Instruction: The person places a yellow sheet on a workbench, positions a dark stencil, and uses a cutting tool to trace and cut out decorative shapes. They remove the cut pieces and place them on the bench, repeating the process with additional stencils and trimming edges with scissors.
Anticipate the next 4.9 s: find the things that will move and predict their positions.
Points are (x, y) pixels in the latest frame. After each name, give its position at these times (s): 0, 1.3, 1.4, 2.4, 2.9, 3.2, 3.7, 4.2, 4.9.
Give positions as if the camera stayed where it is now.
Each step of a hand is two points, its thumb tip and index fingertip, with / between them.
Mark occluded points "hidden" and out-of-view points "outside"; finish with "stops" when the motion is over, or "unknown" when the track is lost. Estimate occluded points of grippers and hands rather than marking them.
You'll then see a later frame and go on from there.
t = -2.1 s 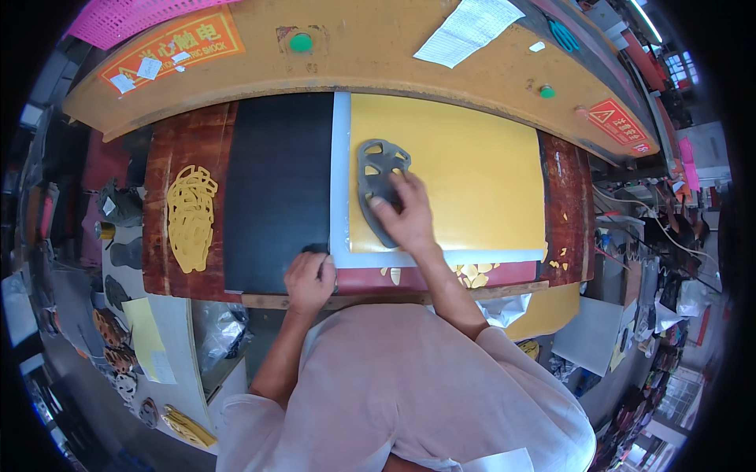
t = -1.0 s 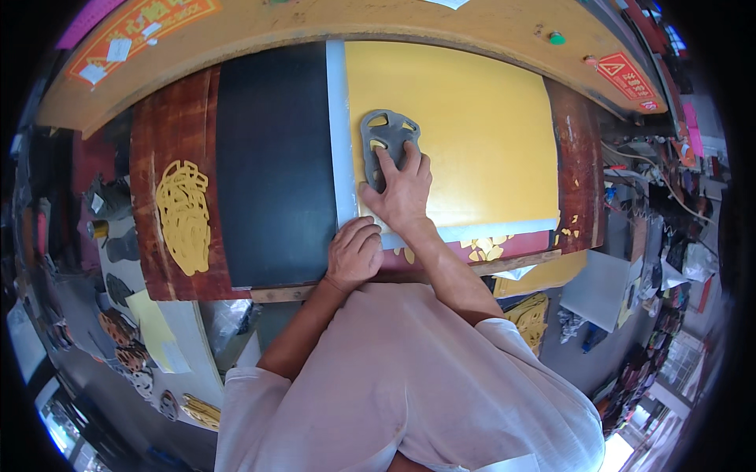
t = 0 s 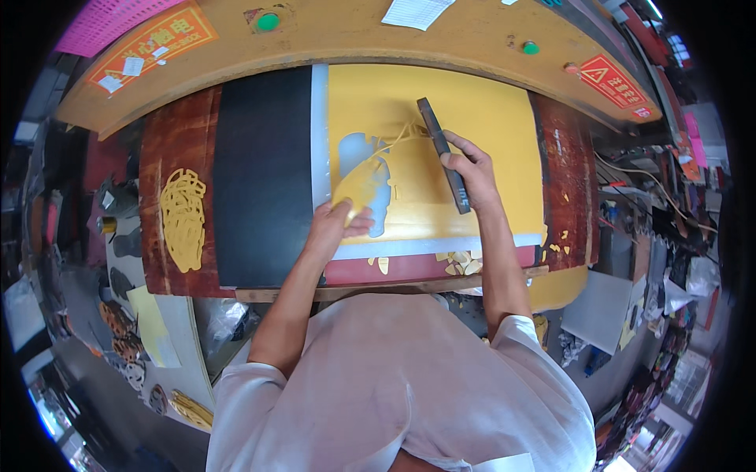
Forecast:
yellow openwork cut piece: (364, 183) (359, 179) (360, 180) (350, 193) (286, 240) (289, 235) (306, 238) (301, 239) (292, 248)
left hand: (344, 198)/(355, 198) (352, 199)/(358, 193) (353, 202)/(359, 200) (315, 211)/(322, 214) (260, 253)/(263, 252) (267, 229)/(274, 229) (288, 241)/(295, 238) (289, 219)/(297, 222) (278, 245)/(296, 253)
right hand: (445, 158)/(440, 139) (362, 191)/(358, 180) (359, 195)/(359, 177) (411, 144)/(408, 148) (383, 234)/(380, 231) (360, 206)/(351, 193) (299, 248)/(305, 245) (332, 233)/(331, 228) (333, 218)/(322, 214)

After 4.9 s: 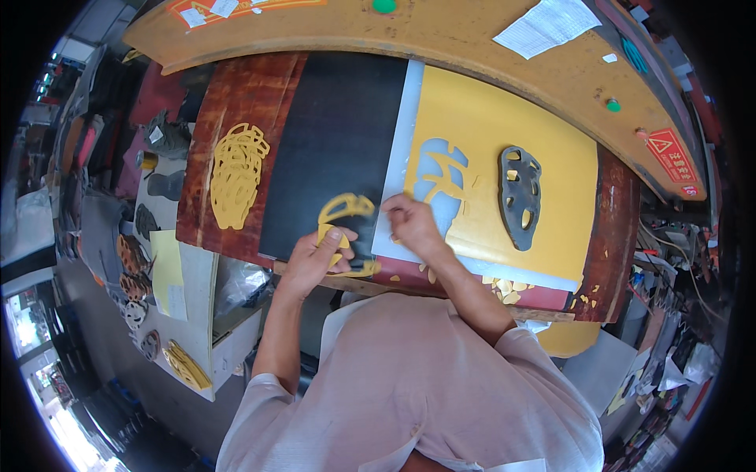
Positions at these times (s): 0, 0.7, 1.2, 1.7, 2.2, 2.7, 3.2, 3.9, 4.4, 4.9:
dark metal cutting die (stencil): (519, 195) (519, 195) (519, 195) (519, 193) (516, 182) (517, 180) (505, 180) (522, 106) stops
sliding red-brown wooden board with mats: (404, 177) (404, 177) (404, 177) (404, 177) (404, 177) (404, 177) (404, 177) (453, 144) (503, 139) (477, 135)
yellow openwork cut piece: (346, 234) (335, 247) (298, 211) (237, 174) (237, 174) (237, 174) (237, 174) hidden hidden hidden
left hand: (338, 227)/(352, 240) (326, 230)/(332, 237) (285, 202)/(295, 214) (320, 189)/(317, 175) (451, 280)/(453, 267) (443, 232)/(439, 223) (415, 254)/(403, 253) (416, 151)/(404, 158) (421, 92)/(409, 93) (422, 97)/(416, 93)
right hand: (396, 215)/(385, 207) (419, 212)/(416, 216) (392, 224)/(389, 214) (519, 211)/(536, 196) (494, 206)/(511, 181) (497, 203)/(515, 181) (472, 205)/(491, 187) (543, 160)/(547, 152) (544, 126)/(551, 124) (521, 141)/(524, 144)

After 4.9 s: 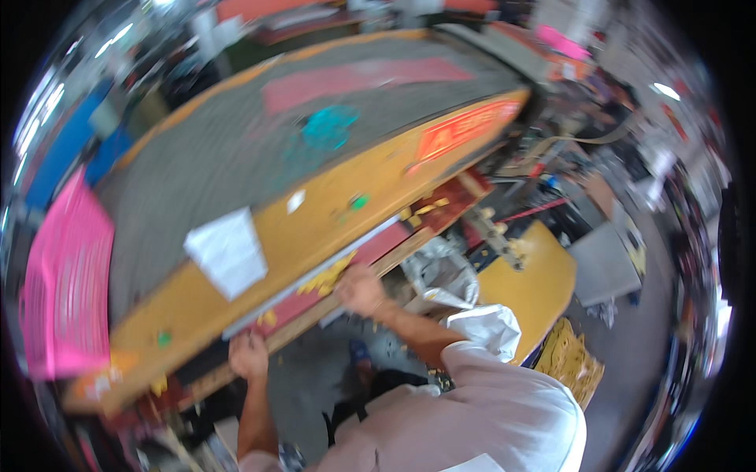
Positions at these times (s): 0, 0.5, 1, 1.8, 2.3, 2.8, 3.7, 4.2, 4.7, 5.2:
dark metal cutting die (stencil): (292, 314) (292, 314) (345, 375) (527, 319) (426, 346) (355, 298) (344, 279) (338, 269) (368, 302) (498, 303)
sliding red-brown wooden board with mats: (325, 283) (319, 336) (338, 361) (338, 361) (338, 361) (333, 345) (346, 280) (329, 320) (343, 351) (347, 363)
left hand: (253, 333)/(248, 331) (302, 370)/(302, 383) (375, 402)/(371, 411) (382, 407)/(379, 414) (383, 406)/(379, 414) (351, 368)/(347, 378) (308, 313)/(302, 322) (330, 337)/(327, 344) (383, 361)/(380, 365) (406, 388)/(404, 393)
right hand: (340, 289)/(345, 287) (344, 323)/(346, 301) (353, 367)/(343, 338) (551, 300)/(528, 291) (431, 361)/(430, 337) (356, 325)/(356, 300) (359, 286)/(364, 284) (382, 303)/(384, 301) (368, 342)/(364, 312) (513, 312)/(496, 285)

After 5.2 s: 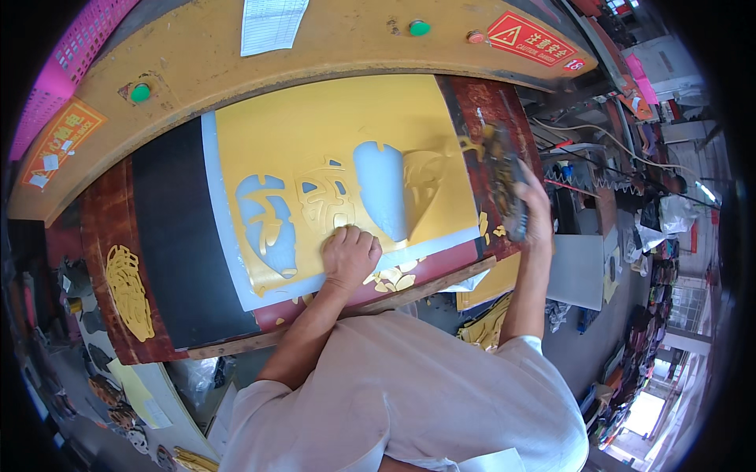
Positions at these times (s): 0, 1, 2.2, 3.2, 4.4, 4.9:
dark metal cutting die (stencil): (504, 179) (463, 168) hidden (404, 93) (519, 204) (504, 198)
sliding red-brown wooden board with mats: (307, 212) (307, 212) (304, 152) (319, 175) (298, 200) (298, 200)
yellow openwork cut piece: hidden hidden hidden hidden (518, 200) (501, 199)
yellow openwork cut piece: (435, 183) (388, 188) hidden hidden (373, 175) (373, 175)
left hand: (370, 239)/(365, 243) (422, 195)/(420, 169) (270, 141)/(264, 150) (277, 164)/(273, 175) (394, 231)/(397, 206) (495, 244)/(495, 209)
right hand: (521, 187)/(508, 161) (456, 190)/(465, 171) (425, 41)/(410, 50) (413, 135)/(417, 139) (544, 205)/(520, 186) (530, 201)/(510, 186)

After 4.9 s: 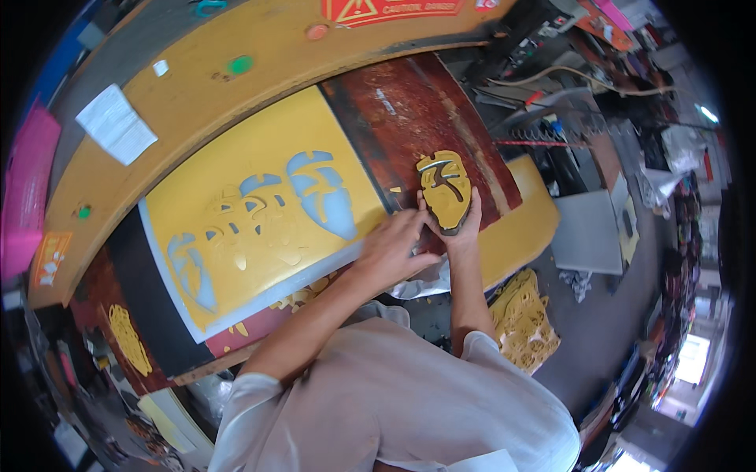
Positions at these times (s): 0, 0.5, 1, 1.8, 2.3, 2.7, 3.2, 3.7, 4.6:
dark metal cutting die (stencil): (444, 191) (437, 188) (392, 152) (385, 176) stops
yellow openwork cut piece: (445, 191) (266, 195) (237, 269) (216, 290) (229, 284) (231, 274) (134, 307) (123, 346) (123, 346)
left hand: (424, 255)/(414, 214) (237, 193)/(246, 211) (206, 292)/(210, 282) (192, 310)/(198, 300) (196, 304)/(200, 295) (187, 307)/(189, 294) (126, 327)/(129, 318) (161, 367)/(167, 362) (264, 255)/(263, 248)
right hand: (475, 187)/(448, 175) (466, 179)/(439, 172) (385, 175)/(401, 151) (235, 269)/(232, 252) (246, 256)/(242, 247) (243, 245)/(247, 241) (237, 245)/(238, 239) (295, 304)/(294, 299) (294, 208)/(307, 214)

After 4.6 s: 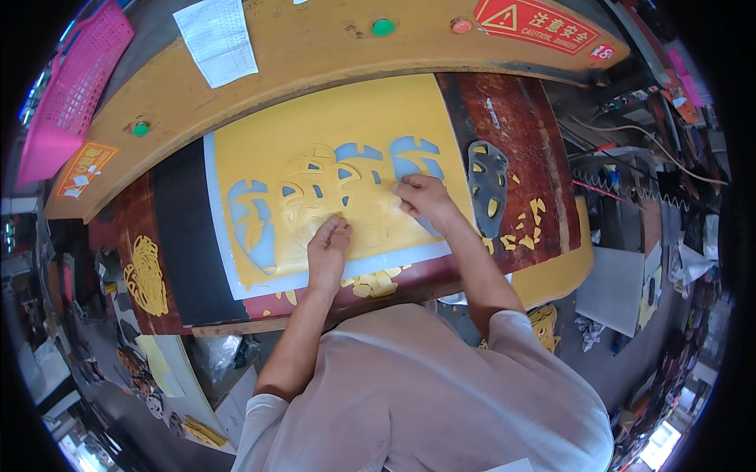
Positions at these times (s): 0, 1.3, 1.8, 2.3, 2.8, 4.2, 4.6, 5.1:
large yellow sheet: (337, 171) (337, 171) (337, 171) (337, 171) (337, 171) (312, 174) (321, 180) (329, 175)
yellow openwork cut piece: (366, 195) (363, 196) (357, 199) (355, 205) (361, 196) (142, 279) stops
left hand: (342, 227)/(339, 218) (361, 189)/(370, 189) (366, 205)/(378, 201) (356, 221)/(363, 204) (357, 230)/(367, 219) (167, 299)/(153, 296) (272, 256)/(282, 246) (286, 212)/(273, 200)
right hand: (389, 188)/(398, 197) (395, 190)/(392, 187) (377, 227)/(379, 212) (377, 218)/(378, 200) (363, 218)/(364, 208) (304, 247)/(304, 233) (354, 246)/(362, 231) (342, 232)/(340, 228)

